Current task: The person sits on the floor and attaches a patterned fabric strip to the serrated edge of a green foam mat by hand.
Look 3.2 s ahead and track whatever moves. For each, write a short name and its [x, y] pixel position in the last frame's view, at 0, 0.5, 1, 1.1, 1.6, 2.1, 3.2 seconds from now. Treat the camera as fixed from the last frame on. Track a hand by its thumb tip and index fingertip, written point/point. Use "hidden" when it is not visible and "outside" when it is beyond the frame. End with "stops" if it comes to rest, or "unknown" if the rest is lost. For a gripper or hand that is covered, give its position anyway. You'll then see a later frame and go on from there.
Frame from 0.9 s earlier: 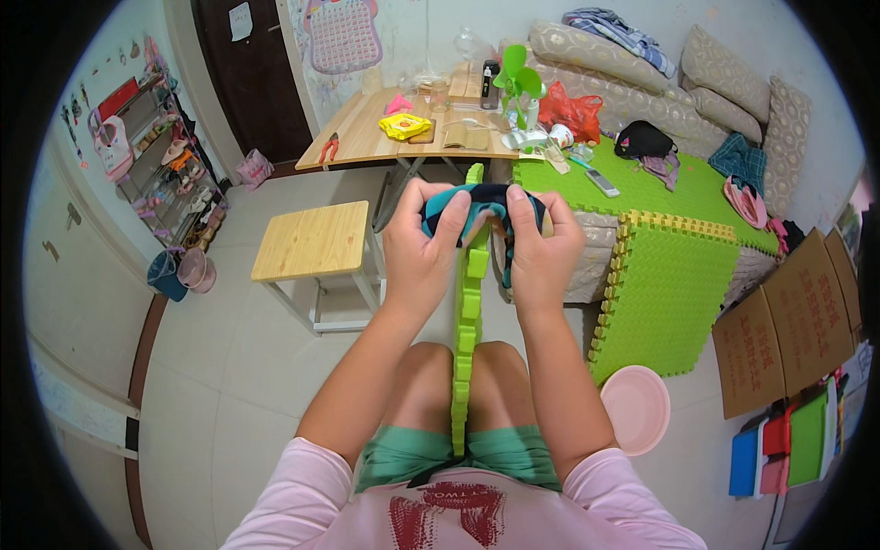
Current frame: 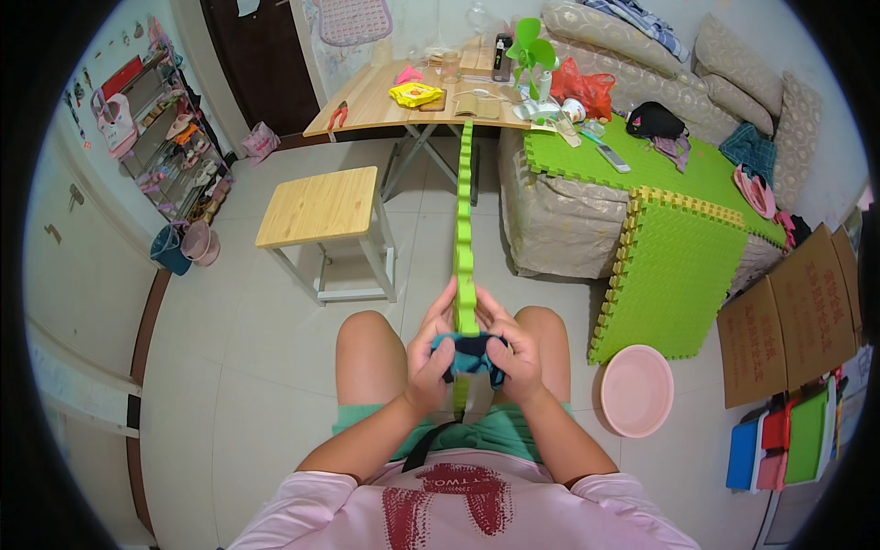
teal and black checkered cloth: [470, 355] [458, 398] [461, 383] [460, 371] [463, 381] [481, 354] [486, 337]
green interlocking foam mat: [465, 261] [461, 296] [473, 306] [473, 306] [473, 306] [470, 281] [470, 267]
left hand: [446, 346]/[457, 352] [442, 381]/[446, 384] [433, 379]/[431, 370] [431, 372]/[429, 361] [446, 387]/[447, 377] [479, 268]/[477, 240] [485, 270]/[484, 246]
right hand: [493, 347]/[482, 354] [477, 393]/[470, 392] [493, 389]/[498, 372] [500, 382]/[501, 366] [500, 368]/[501, 359] [504, 265]/[503, 265] [493, 254]/[494, 257]

